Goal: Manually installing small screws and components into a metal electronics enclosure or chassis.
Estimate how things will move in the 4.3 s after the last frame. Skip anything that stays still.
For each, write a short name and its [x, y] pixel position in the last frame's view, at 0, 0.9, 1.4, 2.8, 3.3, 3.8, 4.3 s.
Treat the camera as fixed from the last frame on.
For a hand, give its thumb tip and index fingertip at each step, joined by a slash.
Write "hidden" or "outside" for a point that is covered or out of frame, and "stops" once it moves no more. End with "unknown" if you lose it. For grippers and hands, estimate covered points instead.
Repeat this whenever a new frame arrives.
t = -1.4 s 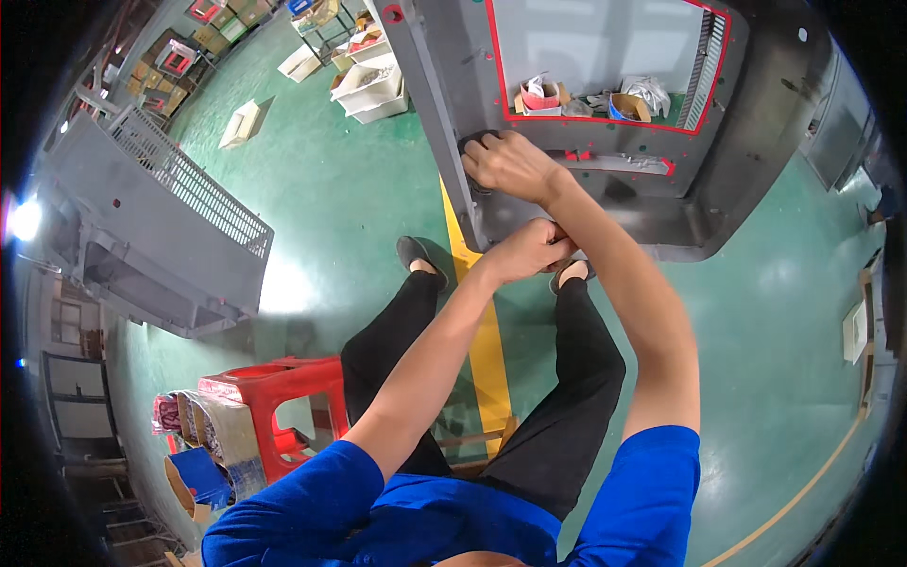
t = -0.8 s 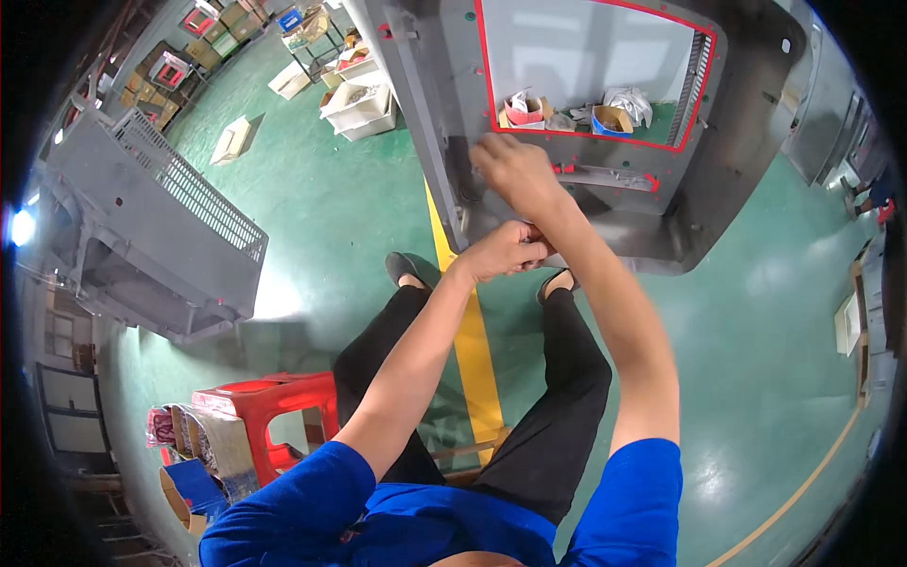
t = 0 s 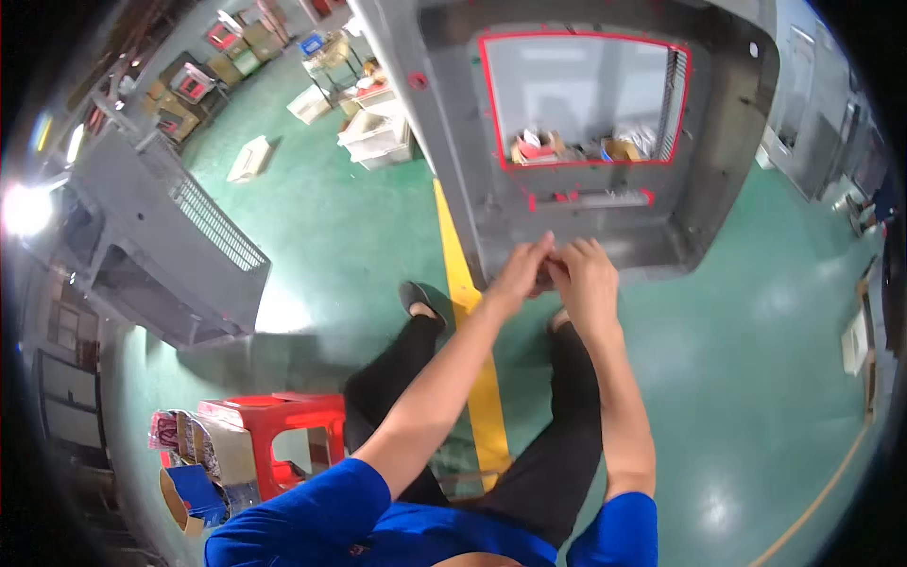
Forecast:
handful of small dark screws: [543, 272] [578, 301] hidden [547, 252] [561, 274] [575, 299] [562, 296]
small dark screw: hidden hidden hidden hidden hidden [819, 174] [774, 138]
left hand: [547, 232]/[557, 268] [589, 270]/[588, 297] [609, 286]/[603, 315] [561, 220]/[559, 246] [556, 227]/[560, 238] [594, 278]/[579, 301] [582, 273]/[569, 298]
right hand: [555, 268]/[556, 257] [653, 186]/[656, 186] [653, 184]/[650, 191] [558, 264]/[568, 249] [560, 267]/[565, 258] [828, 183]/[832, 181] [783, 150]/[785, 142]

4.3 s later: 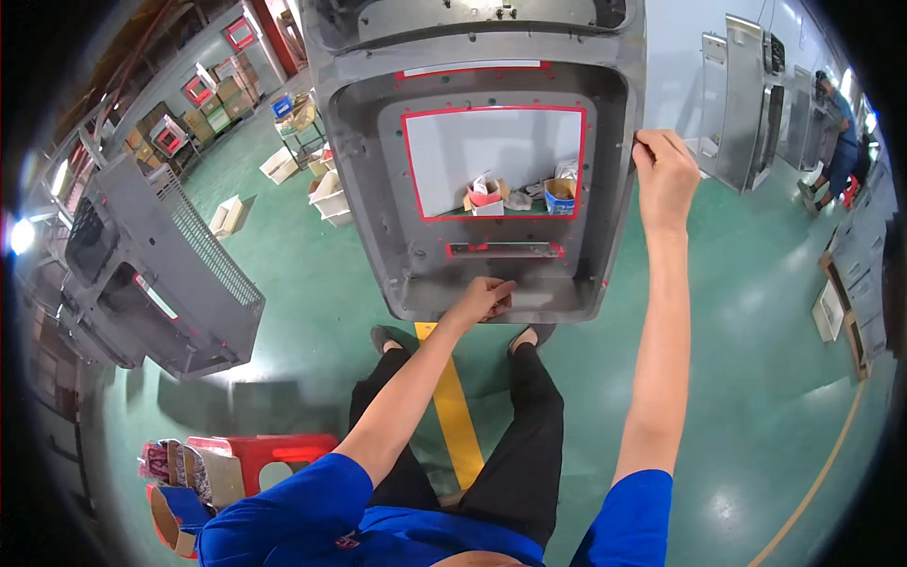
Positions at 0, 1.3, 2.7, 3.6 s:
handful of small dark screws: [502, 302] [509, 299] hidden [443, 437]
left hand: [515, 281]/[508, 304] [519, 278]/[520, 296] [518, 282]/[522, 296] [441, 423]/[449, 427]
right hand: [643, 144]/[643, 137] [527, 283]/[526, 275] unknown

